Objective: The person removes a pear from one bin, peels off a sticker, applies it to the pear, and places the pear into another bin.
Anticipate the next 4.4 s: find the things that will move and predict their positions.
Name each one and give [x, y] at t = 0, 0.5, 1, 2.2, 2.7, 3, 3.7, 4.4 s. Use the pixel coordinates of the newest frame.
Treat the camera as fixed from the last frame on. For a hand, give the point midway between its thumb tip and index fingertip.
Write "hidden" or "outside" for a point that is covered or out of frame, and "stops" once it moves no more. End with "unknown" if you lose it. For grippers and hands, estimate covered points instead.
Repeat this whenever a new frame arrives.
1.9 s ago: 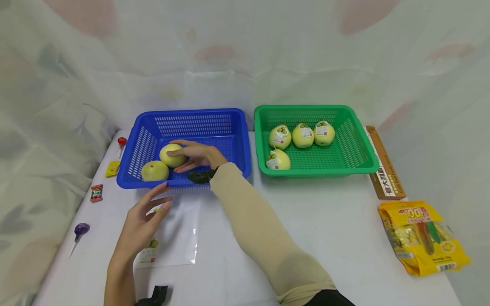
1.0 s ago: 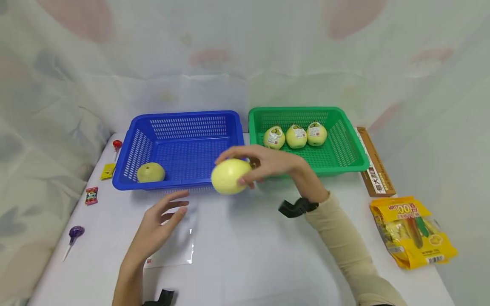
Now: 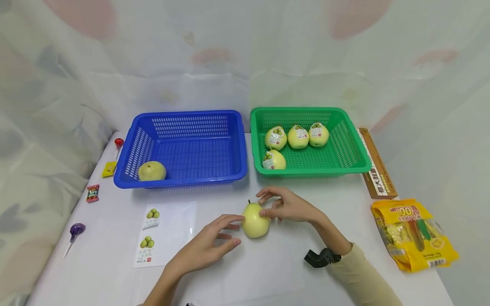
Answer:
white sticker with pear picture: [152, 218] [152, 218] [152, 218] [152, 218] [152, 218] [215, 223] [256, 222] [255, 219]
left hand: [237, 231] [179, 220] [138, 238] [139, 239] [140, 239] [160, 228] [242, 221] [245, 220]
right hand: [254, 206] [199, 225] [149, 209] [143, 212] [144, 211] [206, 219] [249, 219] [249, 221]

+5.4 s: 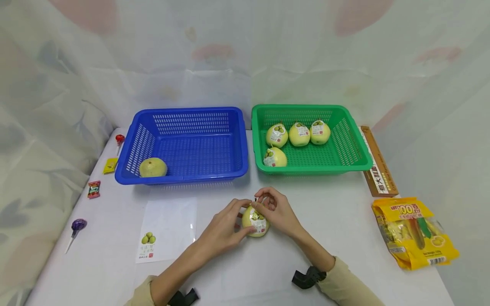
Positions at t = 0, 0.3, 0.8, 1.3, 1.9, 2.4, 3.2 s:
yellow pear: [256, 221] [255, 220] [255, 220] [255, 220] [252, 220] [256, 219] [300, 157]
white sticker with pear picture: [258, 222] [258, 221] [257, 219] [254, 220] [253, 219] [257, 216] [301, 151]
left hand: [248, 217] [246, 215] [247, 217] [248, 220] [248, 216] [243, 208] [233, 237]
right hand: [248, 202] [250, 204] [253, 208] [245, 206] [251, 219] [244, 219] [292, 159]

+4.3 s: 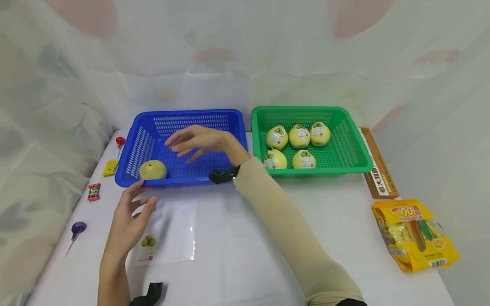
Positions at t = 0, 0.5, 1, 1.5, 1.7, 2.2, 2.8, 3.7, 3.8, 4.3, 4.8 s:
yellow pear: [153, 172] [153, 171] [154, 171] [153, 172] [154, 171] [159, 161] [195, 140] [262, 238] [262, 235] [261, 219] [277, 214]
left hand: [143, 190] [143, 191] [144, 190] [145, 190] [146, 190] [147, 191] [146, 189] [238, 230] [242, 232] [242, 228] [170, 223]
right hand: [164, 148] [140, 166] [138, 165] [139, 169] [138, 170] [146, 154] [187, 134] [248, 234] [251, 228] [258, 216] [210, 237]

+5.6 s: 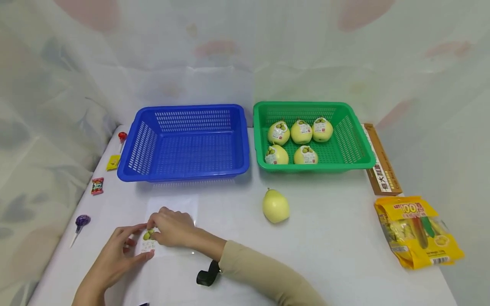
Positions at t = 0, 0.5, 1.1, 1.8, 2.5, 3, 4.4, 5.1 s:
yellow pear: [276, 207] [276, 207] [276, 207] [276, 207] [284, 216] [280, 219] [276, 220] [272, 218]
white sticker with pear picture: [149, 241] [149, 243] [173, 245] [283, 207] [283, 210] [283, 215] [276, 218] [273, 221]
left hand: [144, 240] [143, 242] [144, 240] [254, 219] [272, 205] [274, 209] [272, 218] [270, 215]
right hand: [142, 235] [141, 236] [169, 234] [275, 202] [276, 205] [276, 196] [273, 210] [270, 226]

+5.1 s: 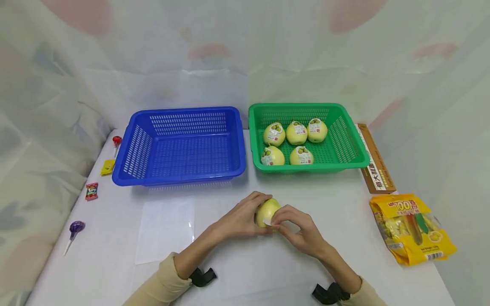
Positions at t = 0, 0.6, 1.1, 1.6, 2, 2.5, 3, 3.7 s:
right hand: [268, 227] [272, 214] [269, 217] [271, 206] [266, 208] [269, 199] [270, 203] [267, 220]

